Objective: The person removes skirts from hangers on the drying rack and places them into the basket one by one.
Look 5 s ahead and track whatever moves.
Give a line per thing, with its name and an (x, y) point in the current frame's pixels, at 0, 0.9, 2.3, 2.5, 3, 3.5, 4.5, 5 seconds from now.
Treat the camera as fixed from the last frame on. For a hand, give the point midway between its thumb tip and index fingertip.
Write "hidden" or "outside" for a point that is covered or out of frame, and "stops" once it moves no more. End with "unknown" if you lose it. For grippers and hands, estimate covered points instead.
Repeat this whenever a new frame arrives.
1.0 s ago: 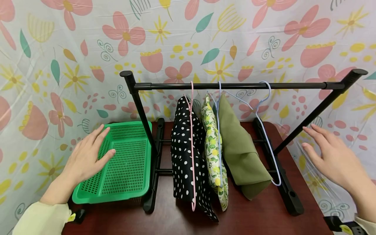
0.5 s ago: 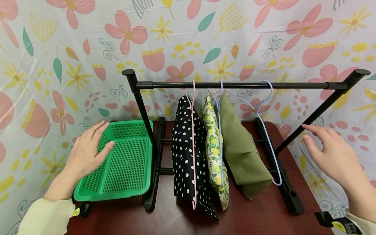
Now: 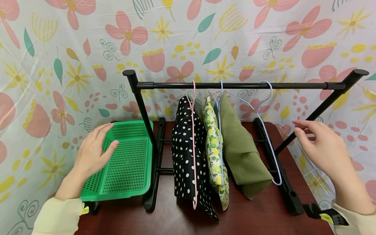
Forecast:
left hand: (122, 133) (131, 136) (147, 140) (151, 141) (158, 143) (161, 144) (167, 146) (169, 147)
right hand: (301, 127) (277, 121) (232, 119) (226, 118) (214, 113) (205, 109) (195, 112) (196, 113)

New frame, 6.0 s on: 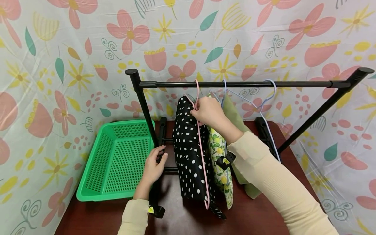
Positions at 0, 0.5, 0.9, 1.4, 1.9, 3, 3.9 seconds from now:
pink hanger: (200, 133) (201, 132) (204, 131) (208, 131) (208, 131) (213, 128) (215, 122)
left hand: (173, 150) (173, 152) (173, 152) (173, 152) (175, 151) (176, 151) (182, 150)
right hand: (201, 112) (201, 110) (202, 109) (203, 108) (204, 108) (204, 106) (205, 98)

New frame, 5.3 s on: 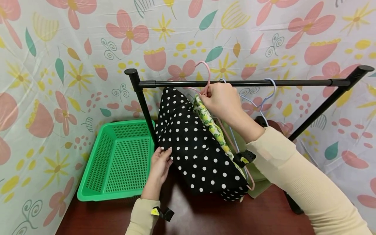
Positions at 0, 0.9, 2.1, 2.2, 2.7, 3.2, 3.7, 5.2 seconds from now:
black polka-dot skirt: (194, 147) (195, 147) (192, 147) (191, 147) (190, 147) (187, 147) (182, 147) (173, 141)
left hand: (177, 147) (175, 144) (169, 138) (168, 138) (165, 135) (158, 134) (151, 135) (128, 129)

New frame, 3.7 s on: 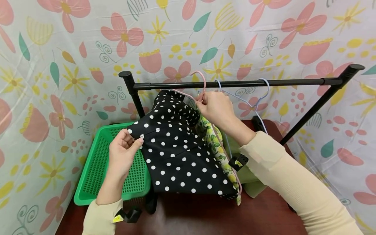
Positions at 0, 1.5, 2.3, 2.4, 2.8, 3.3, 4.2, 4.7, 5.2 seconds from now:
black polka-dot skirt: (178, 148) (168, 143) (163, 140) (163, 140) (161, 138) (158, 137) (157, 137) (148, 138) (136, 135)
left hand: (147, 136) (123, 131) (110, 127) (109, 126) (106, 125) (101, 122) (93, 119) (84, 114) (74, 111)
right hand: (203, 104) (206, 105) (212, 107) (213, 107) (214, 106) (208, 110) (213, 107) (213, 108) (209, 106)

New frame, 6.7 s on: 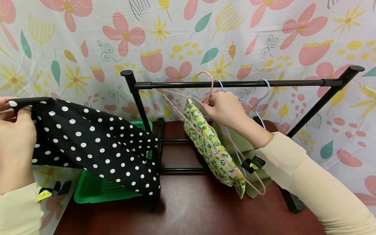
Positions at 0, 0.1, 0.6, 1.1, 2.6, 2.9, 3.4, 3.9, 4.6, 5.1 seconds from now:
black polka-dot skirt: (94, 144) (96, 144) (99, 144) (102, 144) (119, 156) (120, 155) (122, 155) (120, 155) stops
pink hanger: (211, 126) (213, 126) (217, 125) (222, 125) (245, 119) (249, 120) (254, 121) (260, 122) (269, 118) (275, 114)
left hand: (26, 100) (31, 101) (45, 101) (55, 101) (103, 127) (107, 127) (117, 129) (119, 131) (118, 134) (123, 135)
right hand: (212, 106) (213, 108) (214, 106) (217, 102) (255, 109) (256, 105) (269, 109) (280, 113) (298, 113) (308, 112)

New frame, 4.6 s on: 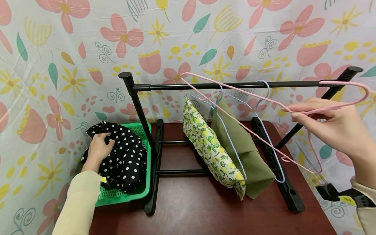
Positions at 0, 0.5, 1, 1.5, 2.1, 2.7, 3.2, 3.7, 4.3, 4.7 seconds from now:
pink hanger: (269, 119) (275, 116) (280, 113) (285, 109) (291, 110) (303, 111) (306, 119) (310, 129) (307, 140) (305, 147)
left hand: (117, 137) (122, 137) (128, 138) (131, 139) (137, 141) (143, 143) (146, 144) (147, 145) stops
right hand: (298, 114) (308, 113) (315, 114) (322, 115) (332, 119) (343, 124) (345, 132) (347, 142) (345, 153) (344, 158)

